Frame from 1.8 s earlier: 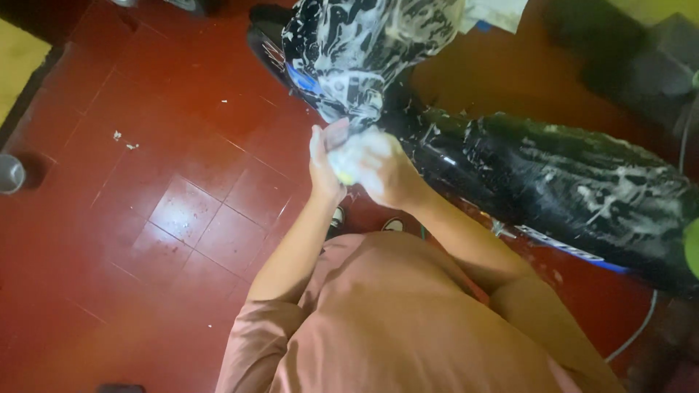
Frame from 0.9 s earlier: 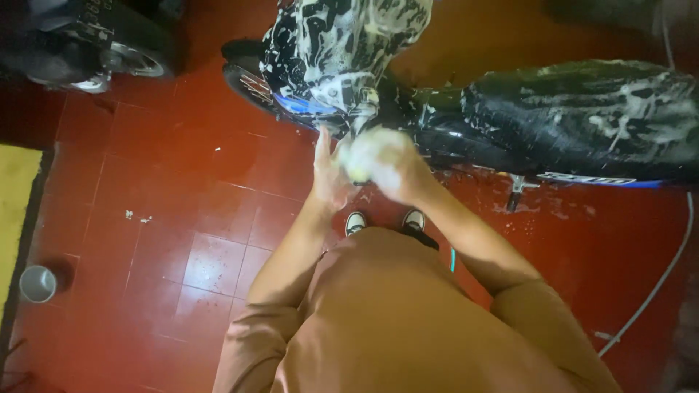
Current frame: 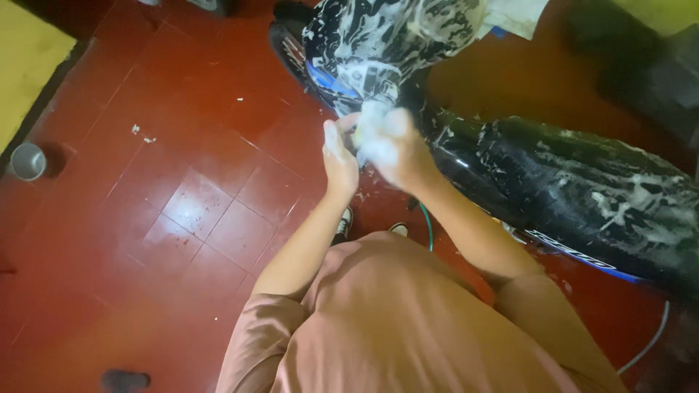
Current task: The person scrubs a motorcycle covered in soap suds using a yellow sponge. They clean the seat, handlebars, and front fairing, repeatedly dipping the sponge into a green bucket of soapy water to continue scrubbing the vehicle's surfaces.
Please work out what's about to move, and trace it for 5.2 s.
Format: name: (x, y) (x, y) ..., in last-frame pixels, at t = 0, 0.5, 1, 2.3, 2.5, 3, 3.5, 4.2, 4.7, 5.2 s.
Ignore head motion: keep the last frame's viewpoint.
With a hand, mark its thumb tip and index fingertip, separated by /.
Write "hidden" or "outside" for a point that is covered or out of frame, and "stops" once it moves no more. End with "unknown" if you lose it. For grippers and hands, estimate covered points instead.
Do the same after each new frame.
yellow sponge: (370, 129) (374, 125) (380, 132) (433, 84) (389, 137) (406, 139) (390, 88) (390, 41) (380, 77) (400, 73)
left hand: (321, 126)/(355, 118) (327, 131)/(359, 121) (331, 130)/(363, 119) (355, 132)/(362, 125) (350, 130)/(358, 121) (370, 136)/(373, 123) (352, 122)/(357, 118) (368, 119)/(352, 125) (389, 125)/(356, 106) (406, 108)/(377, 122)
right hand: (368, 144)/(372, 142) (373, 142)/(372, 133) (375, 147)/(377, 135) (436, 88)/(435, 68) (396, 136)/(393, 131) (416, 137)/(406, 142) (390, 113)/(384, 109) (394, 55)/(388, 46) (387, 98)/(381, 74) (409, 79)/(404, 65)

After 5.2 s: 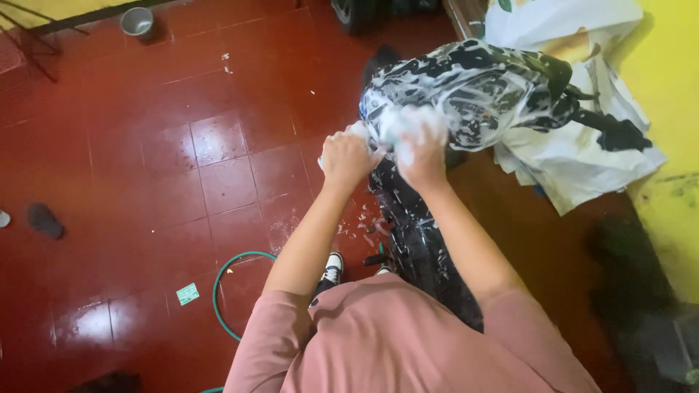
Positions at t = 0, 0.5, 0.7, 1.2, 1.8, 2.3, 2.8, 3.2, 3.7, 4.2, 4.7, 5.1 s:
yellow sponge: (398, 126) (447, 102) (436, 113) (404, 133) (411, 133) (330, 157) (313, 148) (329, 143) (317, 152) (411, 110) (449, 85) (472, 86)
left hand: (383, 153)/(358, 146) (388, 150)/(360, 131) (388, 148)/(361, 133) (384, 151)/(361, 136) (373, 144)/(356, 142) (338, 140)/(347, 148) (317, 101)/(342, 134) (316, 102)/(333, 125) (319, 110)/(331, 117) (347, 142)/(330, 103) (369, 116)/(341, 83) (373, 102)/(339, 67)
right hand: (401, 136)/(404, 122) (432, 121)/(441, 101) (433, 128)/(433, 117) (410, 139)/(415, 124) (405, 141)/(416, 126) (333, 164)/(334, 156) (318, 157)/(317, 150) (329, 156)/(330, 153) (316, 162)/(320, 154) (404, 115)/(414, 105) (444, 91)/(445, 77) (464, 101)/(475, 79)

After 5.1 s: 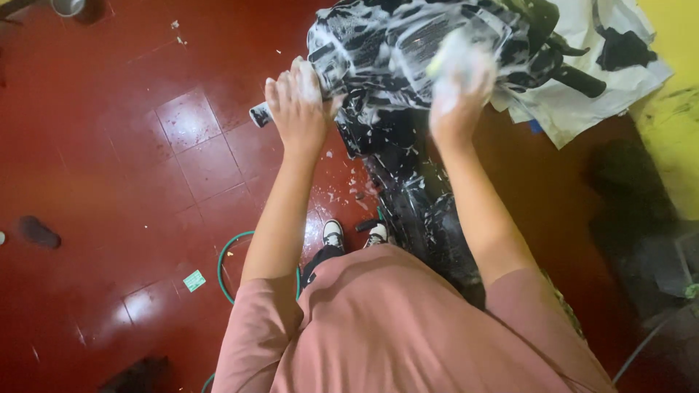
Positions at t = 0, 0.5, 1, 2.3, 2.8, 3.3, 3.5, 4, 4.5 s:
yellow sponge: (453, 58) (452, 60) (430, 154) outside outside (628, 381) (541, 310) (501, 263) (456, 198)
left hand: (347, 95)/(303, 64) (331, 84)/(305, 50) (346, 106)/(317, 56) outside outside (571, 378)/(578, 352) (493, 330)/(498, 305) (436, 300)/(439, 275) (370, 190)/(346, 164)
right hand: (447, 75)/(454, 50) (441, 66)/(447, 52) (451, 151)/(445, 138) outside outside outside/(641, 379) (531, 318)/(545, 306) (495, 286)/(497, 263) (455, 210)/(464, 199)

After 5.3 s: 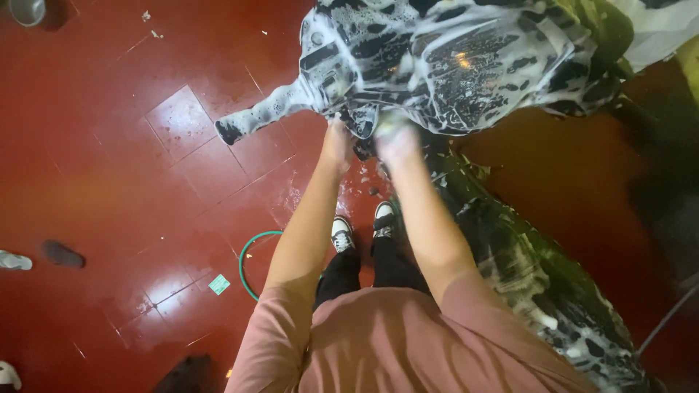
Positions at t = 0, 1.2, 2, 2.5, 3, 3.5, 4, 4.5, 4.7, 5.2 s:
yellow sponge: (390, 128) (390, 112) (384, 102) (407, 106) (363, 109) (347, 119) (382, 118) (420, 108) (422, 110) (396, 101)
left hand: (357, 109)/(349, 96) (315, 115)/(331, 110) (301, 116)/(319, 109) (318, 111)/(325, 107) (308, 107)/(324, 105) (304, 110)/(320, 107) (319, 92)/(292, 67) (381, 89)/(383, 65) (382, 93)/(379, 66) (385, 88)/(383, 60)
right hand: (395, 109)/(407, 103) (367, 147)/(376, 121) (353, 121)/(363, 106) (396, 129)/(400, 115) (358, 120)/(356, 110) (347, 132)/(345, 118) (377, 127)/(386, 109) (413, 105)/(428, 100) (412, 107)/(423, 106) (392, 105)/(404, 84)

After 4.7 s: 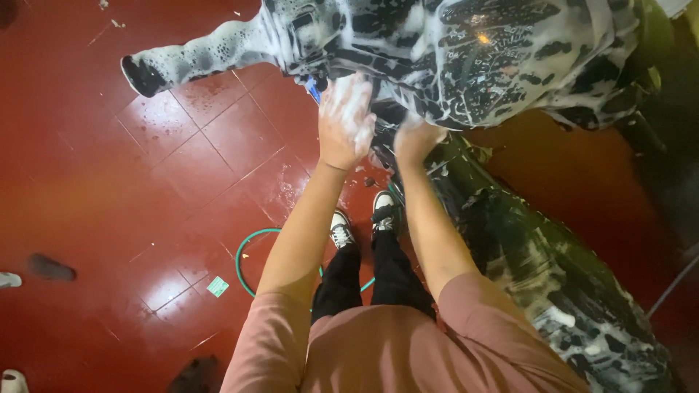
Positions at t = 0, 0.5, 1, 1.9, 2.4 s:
yellow sponge: (421, 123) (391, 117) (392, 120) (388, 120) (440, 101)
left hand: (372, 118)/(370, 87) (376, 112)/(375, 81) (371, 120)/(364, 80) (369, 126)/(367, 87) (353, 80)/(312, 24)
right hand: (410, 120)/(421, 119) (387, 121)/(401, 100) (369, 119)/(373, 111) (376, 136)/(391, 112) (427, 113)/(428, 110)

